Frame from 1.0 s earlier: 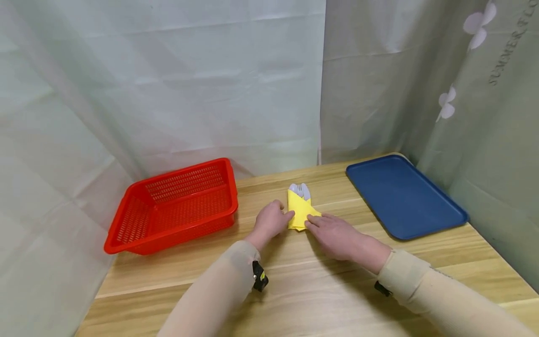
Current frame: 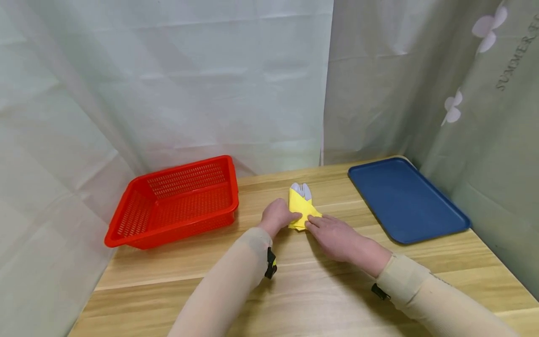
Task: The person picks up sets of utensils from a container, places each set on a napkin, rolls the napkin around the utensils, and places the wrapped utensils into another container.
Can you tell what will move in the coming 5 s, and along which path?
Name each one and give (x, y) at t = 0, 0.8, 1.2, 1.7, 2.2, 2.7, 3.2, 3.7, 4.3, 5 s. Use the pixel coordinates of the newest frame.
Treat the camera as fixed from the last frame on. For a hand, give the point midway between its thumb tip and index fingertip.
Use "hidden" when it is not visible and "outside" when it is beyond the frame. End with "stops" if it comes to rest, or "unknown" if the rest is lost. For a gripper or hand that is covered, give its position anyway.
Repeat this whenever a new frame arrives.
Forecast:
yellow napkin bundle with white plastic utensils: (301, 207) (302, 206) (303, 205) (303, 205) (299, 201) (295, 199) (290, 198) (287, 197) (285, 194) (285, 193)
left hand: (287, 216) (286, 218) (286, 216) (292, 215) (289, 211) (287, 209) (283, 208) (282, 208) (279, 204) (279, 203)
right hand: (304, 232) (304, 233) (304, 233) (304, 233) (302, 230) (300, 226) (295, 223) (292, 216) (291, 211) (292, 210)

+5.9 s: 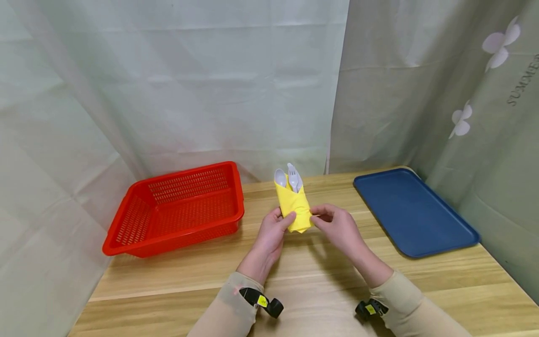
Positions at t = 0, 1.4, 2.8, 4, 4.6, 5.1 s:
yellow napkin bundle with white plastic utensils: (292, 200) (294, 201) (289, 204) (285, 197) stops
left hand: (287, 211) (290, 210) (289, 211) (282, 205) stops
right hand: (301, 216) (302, 217) (299, 220) (299, 208) (287, 213) (285, 216)

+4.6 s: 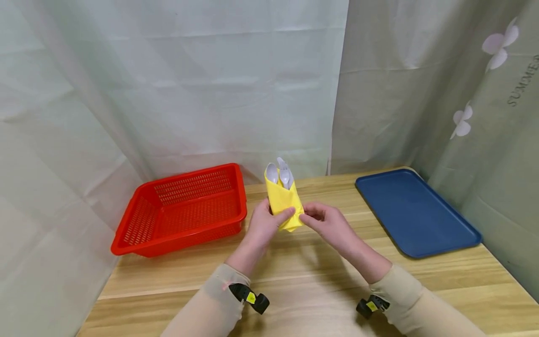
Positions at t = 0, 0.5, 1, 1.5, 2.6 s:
yellow napkin bundle with white plastic utensils: (284, 197) (283, 197) (282, 197) (272, 195) hidden
left hand: (280, 205) (279, 206) (278, 205) (270, 203) unknown

